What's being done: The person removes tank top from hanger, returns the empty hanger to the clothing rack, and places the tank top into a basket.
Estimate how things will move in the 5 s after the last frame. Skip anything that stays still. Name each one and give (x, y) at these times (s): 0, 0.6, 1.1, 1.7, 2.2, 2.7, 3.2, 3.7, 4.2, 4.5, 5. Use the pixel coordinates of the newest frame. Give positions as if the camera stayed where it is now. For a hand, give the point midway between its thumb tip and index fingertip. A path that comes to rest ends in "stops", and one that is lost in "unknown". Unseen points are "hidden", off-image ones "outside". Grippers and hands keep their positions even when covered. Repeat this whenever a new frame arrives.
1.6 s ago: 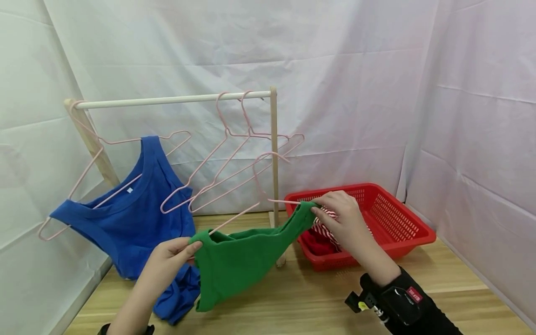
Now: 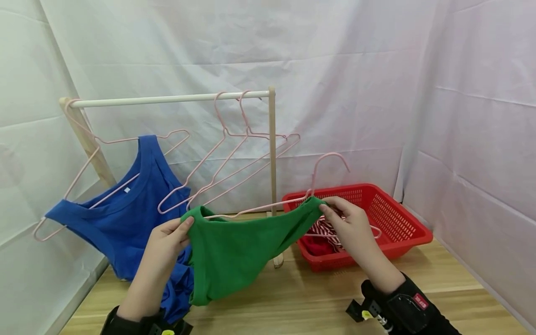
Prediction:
green tank top: (240, 249) (243, 252) (248, 259) (247, 266) (246, 269) (244, 270) (245, 269) (248, 268) (250, 268) (252, 272) (249, 277)
pink wire hanger: (311, 200) (309, 198) (301, 198) (293, 203) (280, 205) (252, 197) (224, 194) (200, 197) (177, 193) (180, 192) (197, 189)
left hand: (195, 224) (199, 231) (205, 228) (200, 239) (189, 243) (153, 242) (127, 252) (107, 264) (86, 271) (92, 271) (109, 263)
right hand: (320, 207) (316, 204) (310, 202) (303, 207) (292, 209) (283, 205) (282, 203) (287, 200) (290, 201) (285, 210) (285, 212)

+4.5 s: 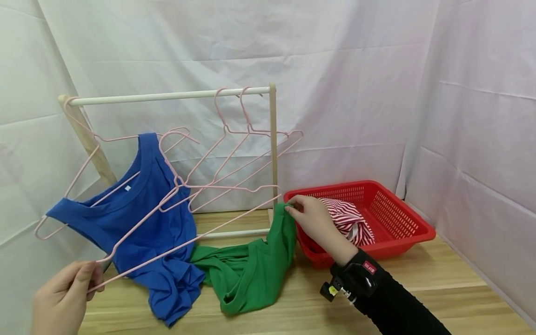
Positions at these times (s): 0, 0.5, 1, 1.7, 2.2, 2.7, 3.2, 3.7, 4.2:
pink wire hanger: (181, 190) (197, 187) (169, 167) (101, 149) (136, 142) (164, 132) (198, 136) stops
left hand: (93, 269) (110, 262) (83, 252) (38, 252) (73, 231) (112, 208) (140, 199) stops
right hand: (286, 208) (286, 210) (295, 218) (291, 236) (286, 232) (281, 224) (278, 223) (275, 222) (273, 221)

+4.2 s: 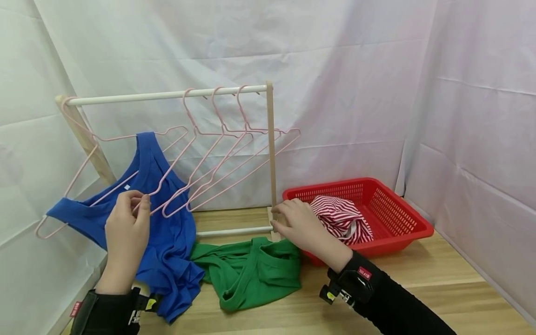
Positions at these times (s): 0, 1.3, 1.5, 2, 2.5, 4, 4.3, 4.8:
green tank top: (249, 272) (249, 272) (249, 272) (247, 273) (247, 274) (260, 234) (274, 224) hidden
left hand: (140, 197) (196, 239) (203, 246) (212, 256) (212, 256) (221, 256) (232, 249) unknown
right hand: (271, 219) (249, 257) (245, 265) (241, 275) (248, 274) (274, 214) (290, 197) unknown

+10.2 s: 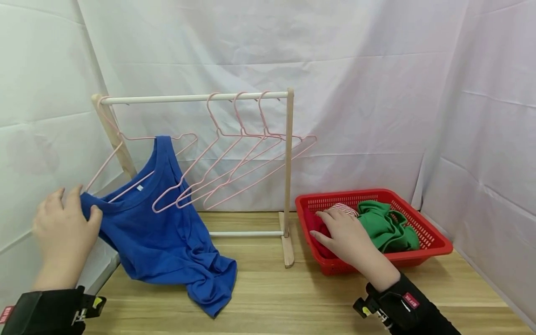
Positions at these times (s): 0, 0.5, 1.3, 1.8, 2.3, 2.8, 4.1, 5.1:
blue tank top: (160, 225) (161, 224) (167, 220) (168, 218) (168, 233) (176, 242) (195, 259) (223, 268)
pink wire hanger: (125, 141) (126, 141) (139, 134) (135, 129) (143, 149) (163, 167) (198, 208) (237, 221)
left hand: (78, 198) (81, 209) (91, 199) (87, 204) (93, 225) (116, 233) (142, 263) (176, 264)
right hand: (315, 226) (314, 228) (305, 228) (305, 227) (311, 228) (311, 229) (301, 233) (291, 235)

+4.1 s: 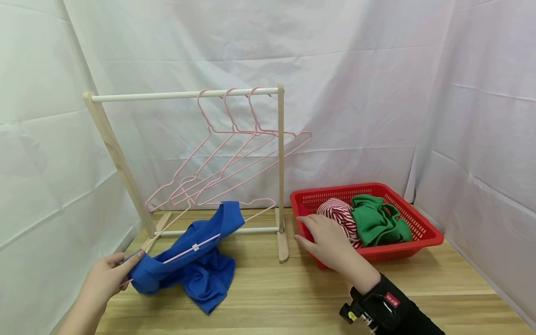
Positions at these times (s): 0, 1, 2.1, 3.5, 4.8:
blue tank top: (191, 258) (219, 265) (235, 262) (239, 248) (244, 261)
pink wire hanger: (193, 207) (233, 219) (262, 211) (300, 199) (276, 210)
left hand: (138, 263) (173, 263) (193, 247) (185, 221) (184, 249)
right hand: (296, 230) (287, 232) (293, 226) (310, 207) (292, 215)

